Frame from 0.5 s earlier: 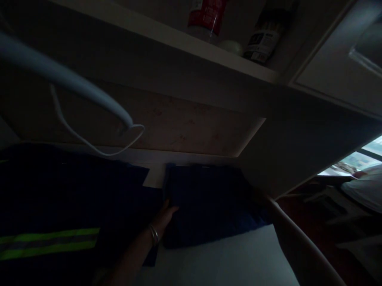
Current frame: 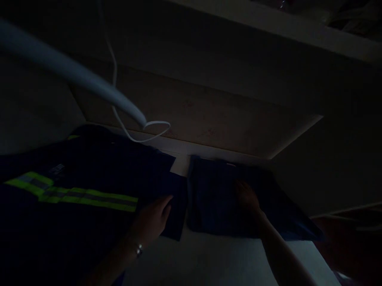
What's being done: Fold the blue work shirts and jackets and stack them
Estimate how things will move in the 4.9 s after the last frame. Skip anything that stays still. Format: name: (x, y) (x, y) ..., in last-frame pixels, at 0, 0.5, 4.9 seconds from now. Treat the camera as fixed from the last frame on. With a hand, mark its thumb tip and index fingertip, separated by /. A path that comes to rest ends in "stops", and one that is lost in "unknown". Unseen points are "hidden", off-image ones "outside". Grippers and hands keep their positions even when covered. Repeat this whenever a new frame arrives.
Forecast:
blue work shirt with reflective stripes and chest logo: (72, 216) (72, 216) (170, 249)
left hand: (173, 206)/(177, 197) outside outside
right hand: (238, 189)/(234, 183) (179, 205)/(186, 219) outside

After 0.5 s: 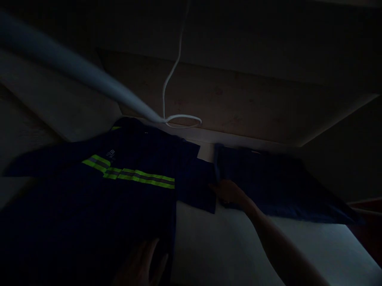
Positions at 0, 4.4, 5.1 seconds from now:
blue work shirt with reflective stripes and chest logo: (110, 203) (200, 221) (200, 213)
left hand: (157, 260)/(156, 242) (125, 239)/(127, 234) (123, 178)/(122, 176)
right hand: (209, 184)/(216, 196) (212, 261)/(210, 252) (138, 202)/(138, 186)

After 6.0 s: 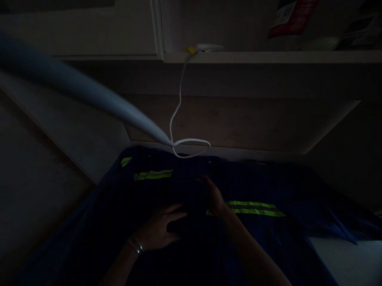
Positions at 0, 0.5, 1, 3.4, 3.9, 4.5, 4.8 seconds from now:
blue work shirt with reflective stripes and chest logo: (230, 237) (231, 236) (223, 229) (253, 237) (229, 231) (222, 229) (228, 231)
left hand: (177, 237)/(184, 213) (176, 209)/(172, 202) (157, 220)/(158, 219) (183, 189)/(178, 180) (183, 190)/(179, 180) (184, 189)/(179, 180) (193, 186)/(191, 176)
right hand: (204, 178)/(199, 176) (204, 201)/(203, 192) (181, 175)/(176, 168) (318, 196)/(323, 197) (259, 226)/(254, 222) (253, 196)/(256, 187) (243, 179)/(245, 171)

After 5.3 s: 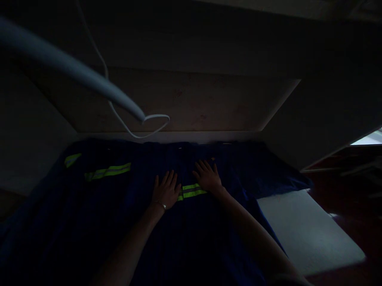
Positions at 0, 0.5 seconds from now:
left hand: (179, 182)/(177, 172) (166, 257)/(163, 231)
right hand: (193, 171)/(195, 162) (216, 242)/(212, 221)

